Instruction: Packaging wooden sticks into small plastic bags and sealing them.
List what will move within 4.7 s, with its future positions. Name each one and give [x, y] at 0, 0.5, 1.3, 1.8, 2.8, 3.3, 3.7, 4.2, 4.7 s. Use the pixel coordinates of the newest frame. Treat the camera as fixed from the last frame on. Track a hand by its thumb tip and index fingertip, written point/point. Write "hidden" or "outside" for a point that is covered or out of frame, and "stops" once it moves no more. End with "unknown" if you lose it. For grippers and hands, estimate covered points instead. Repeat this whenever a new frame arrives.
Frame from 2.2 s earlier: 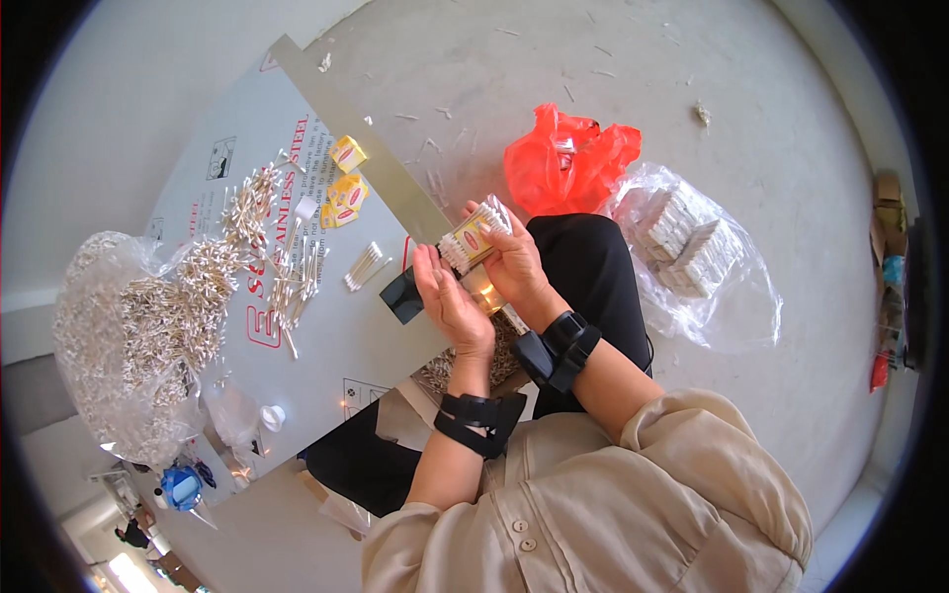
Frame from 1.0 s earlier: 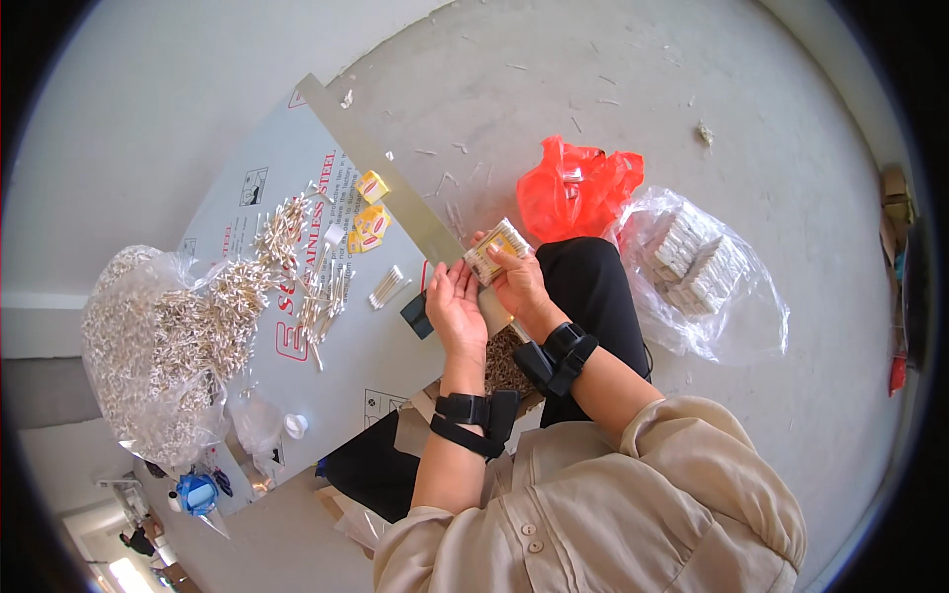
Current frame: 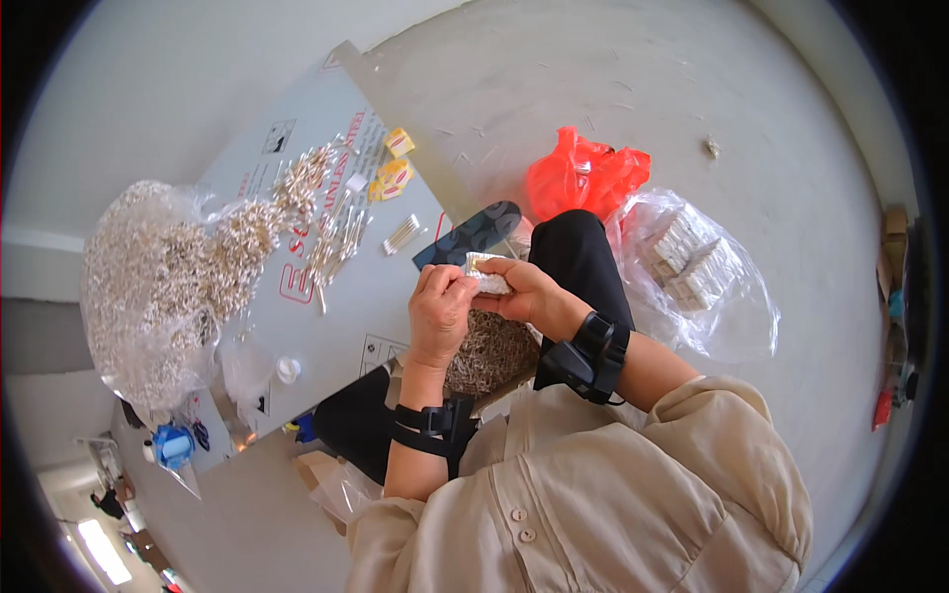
clear packet of cotton swabs with yellow label: [486, 273] [442, 294] [443, 291] [445, 289] [454, 285] [443, 288] stops
left hand: [473, 287]/[474, 281] [434, 297]/[430, 298] [445, 290]/[436, 297] [436, 294]/[430, 294] [456, 280]/[450, 281] [442, 289]/[440, 274] [442, 299]/[441, 284] [433, 301]/[431, 287] [427, 296]/[425, 294]
right hand: [480, 257]/[471, 262] [451, 297]/[447, 284] [449, 292]/[454, 285] [456, 293]/[448, 282] [464, 289]/[457, 281] [463, 279]/[459, 272] [464, 286]/[459, 279] stops

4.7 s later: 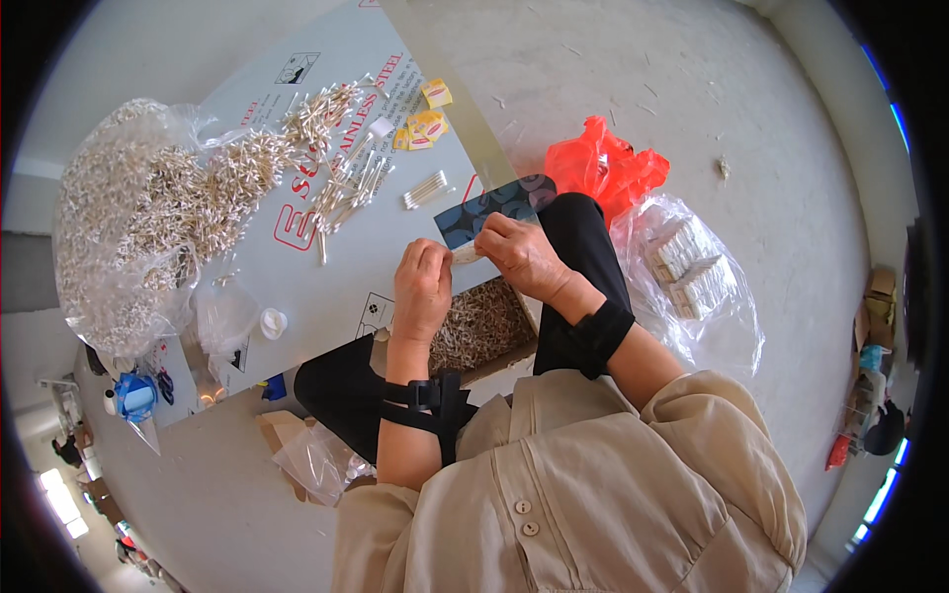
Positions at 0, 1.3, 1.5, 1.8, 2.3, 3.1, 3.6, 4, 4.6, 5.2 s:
clear packet of cotton swabs with yellow label: [464, 255] [465, 253] [467, 252] [454, 229] [454, 244] [459, 238] [462, 290] [458, 331] [463, 339] [458, 334]
left hand: [446, 259]/[445, 256] [462, 252]/[457, 251] [456, 257]/[452, 253] [444, 251]/[444, 251] [456, 282]/[457, 261] [465, 288]/[462, 242] [432, 284]/[437, 273] [429, 312]/[430, 311] [426, 330]/[429, 326] [418, 334]/[419, 330]
right hand: [485, 252]/[487, 248] [478, 257]/[477, 247] [481, 255]/[479, 247] [477, 247]/[478, 242] [481, 286]/[482, 279] [479, 283]/[480, 276] [474, 271]/[479, 261] [465, 311]/[472, 301] [486, 317]/[492, 309] [488, 309]/[489, 300]

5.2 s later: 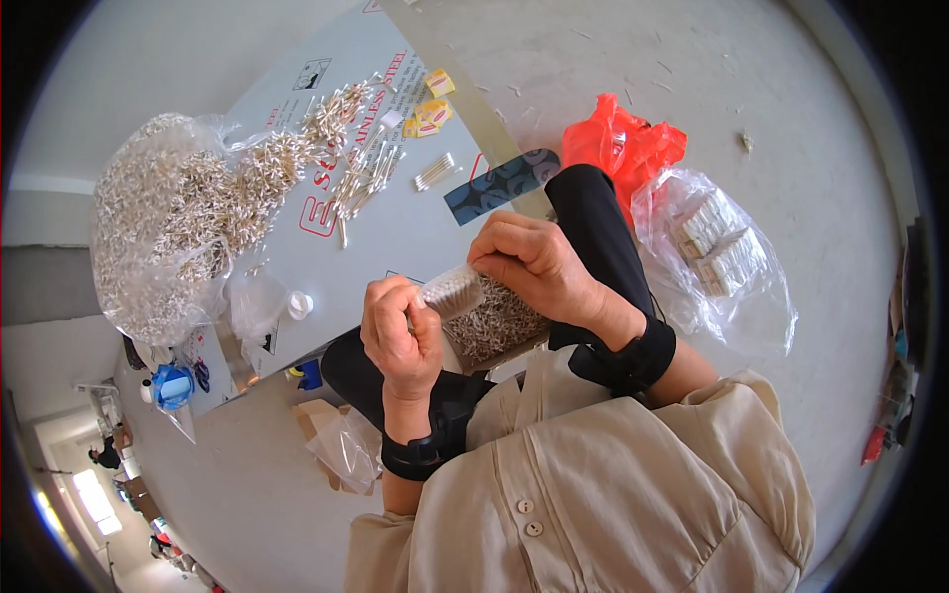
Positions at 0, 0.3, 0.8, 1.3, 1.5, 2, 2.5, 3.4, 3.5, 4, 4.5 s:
clear packet of cotton swabs with yellow label: [452, 292] [467, 287] [452, 259] [451, 235] [454, 234] [455, 233] [458, 237] [455, 282] [456, 284] [454, 271] [446, 266]
left hand: [416, 294]/[415, 289] [445, 288]/[444, 279] [424, 266]/[421, 255] [443, 237]/[443, 229] [450, 233]/[451, 229] [444, 234]/[447, 227] [458, 247]/[452, 230] [479, 288]/[455, 260] [485, 290]/[462, 259] [415, 301]/[403, 238] [459, 275]/[436, 249]
right hand: [482, 268]/[482, 259] [482, 273]/[488, 265] [478, 235]/[481, 234] [464, 229]/[461, 221] [463, 227]/[460, 222] [464, 229]/[459, 222] [470, 243]/[461, 226] [468, 285]/[447, 253] [467, 288]/[448, 257] [472, 274]/[452, 247] [483, 290]/[460, 234]

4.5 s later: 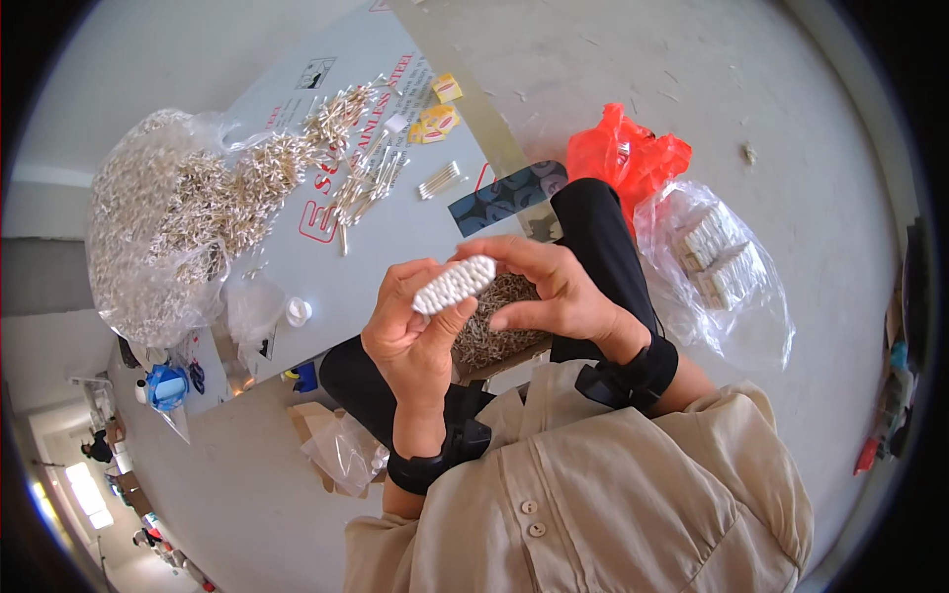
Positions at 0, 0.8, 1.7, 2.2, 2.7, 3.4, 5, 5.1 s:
clear packet of cotton swabs with yellow label: [454, 286] [475, 315] [472, 312] [472, 313] [469, 290] [460, 242] [473, 267] [478, 270]
left hand: [467, 296]/[443, 268] [513, 320]/[485, 288] [507, 325]/[473, 291] [502, 326]/[476, 293] [500, 310]/[465, 276] [452, 254]/[428, 226] [464, 263]/[457, 253] [467, 265]/[457, 249]
right hand: [490, 310]/[468, 253] [477, 312]/[461, 280] [481, 312]/[465, 281] [492, 314]/[480, 291] [486, 307]/[481, 280] [491, 236]/[492, 222] [476, 258]/[466, 235] [477, 260]/[469, 232]

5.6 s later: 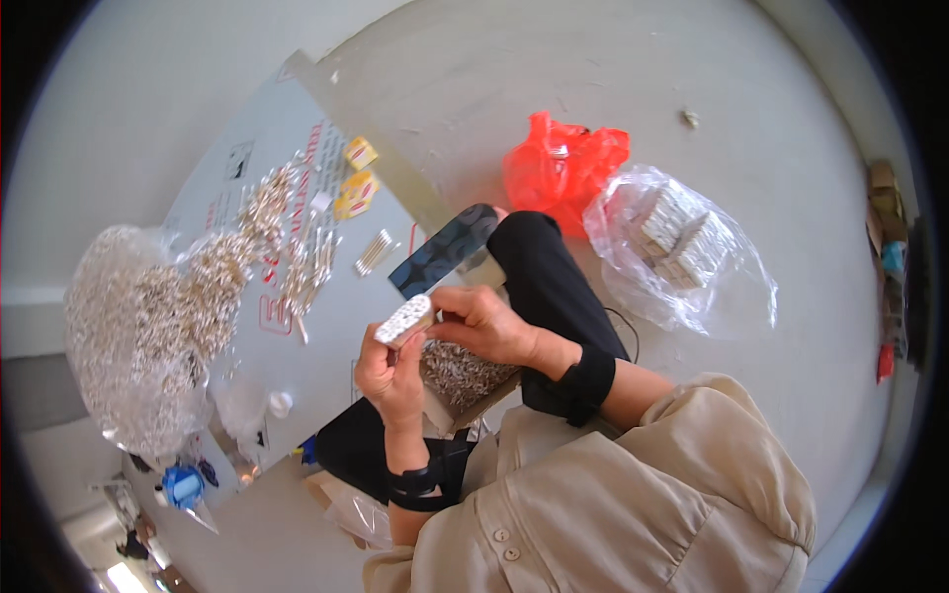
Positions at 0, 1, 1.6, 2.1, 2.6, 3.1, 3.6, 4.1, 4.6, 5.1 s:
clear packet of cotton swabs with yellow label: [405, 320] [597, 128] [590, 265] [574, 185] hidden hidden hidden hidden hidden hidden
small empty clear plastic bag: hidden hidden hidden hidden hidden [251, 389] [246, 398] [379, 388] [389, 379] [424, 359]
red plastic bag: [565, 170] [565, 170] [563, 194] [559, 168] stops
left hand: [421, 334]/[408, 325] [407, 356]/[403, 350] [398, 343]/[397, 341] [415, 333]/[412, 328] [288, 389]/[287, 391] [264, 398]/[256, 399] [257, 402]/[254, 406] [304, 402]/[301, 407] [282, 408]/[281, 410] [420, 371]/[421, 367]
right hand: [433, 335]/[428, 316] [593, 125]/[597, 136] [588, 272]/[596, 279] [592, 191]/[603, 193] [464, 241]/[458, 241] [422, 367]/[423, 366] [419, 367]/[410, 357] [381, 381]/[378, 380] [398, 366]/[398, 369] [436, 358]/[439, 353]

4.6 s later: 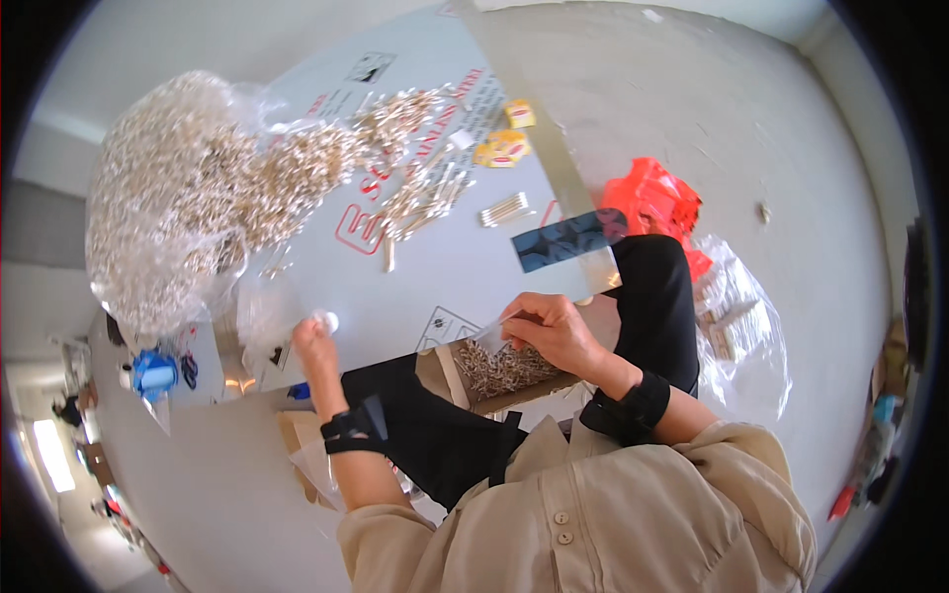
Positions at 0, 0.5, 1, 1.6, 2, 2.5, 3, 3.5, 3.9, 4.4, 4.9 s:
small empty clear plastic bag: [492, 335] [533, 328] [562, 301] [617, 252] [622, 196] [627, 207] [623, 215] [585, 231] [595, 229] [602, 236] [603, 229]
left hand: [320, 327]/[318, 329] [522, 338]/[523, 335] [566, 302]/[560, 309] [614, 248]/[613, 246] [601, 201]/[604, 197] [600, 211]/[605, 208] [596, 209]/[597, 209] [567, 220]/[561, 217] [569, 218]/[566, 217] [525, 226]/[522, 225] [547, 262]/[551, 248]
right hand: [509, 324]/[506, 328] [548, 331]/[550, 327] [576, 297]/[582, 305] [619, 274]/[621, 269] [630, 232]/[627, 241] [617, 229]/[617, 236] [605, 237]/[604, 244] [573, 260]/[577, 264] [580, 252]/[587, 264] [607, 260]/[615, 265] [601, 245]/[605, 239]

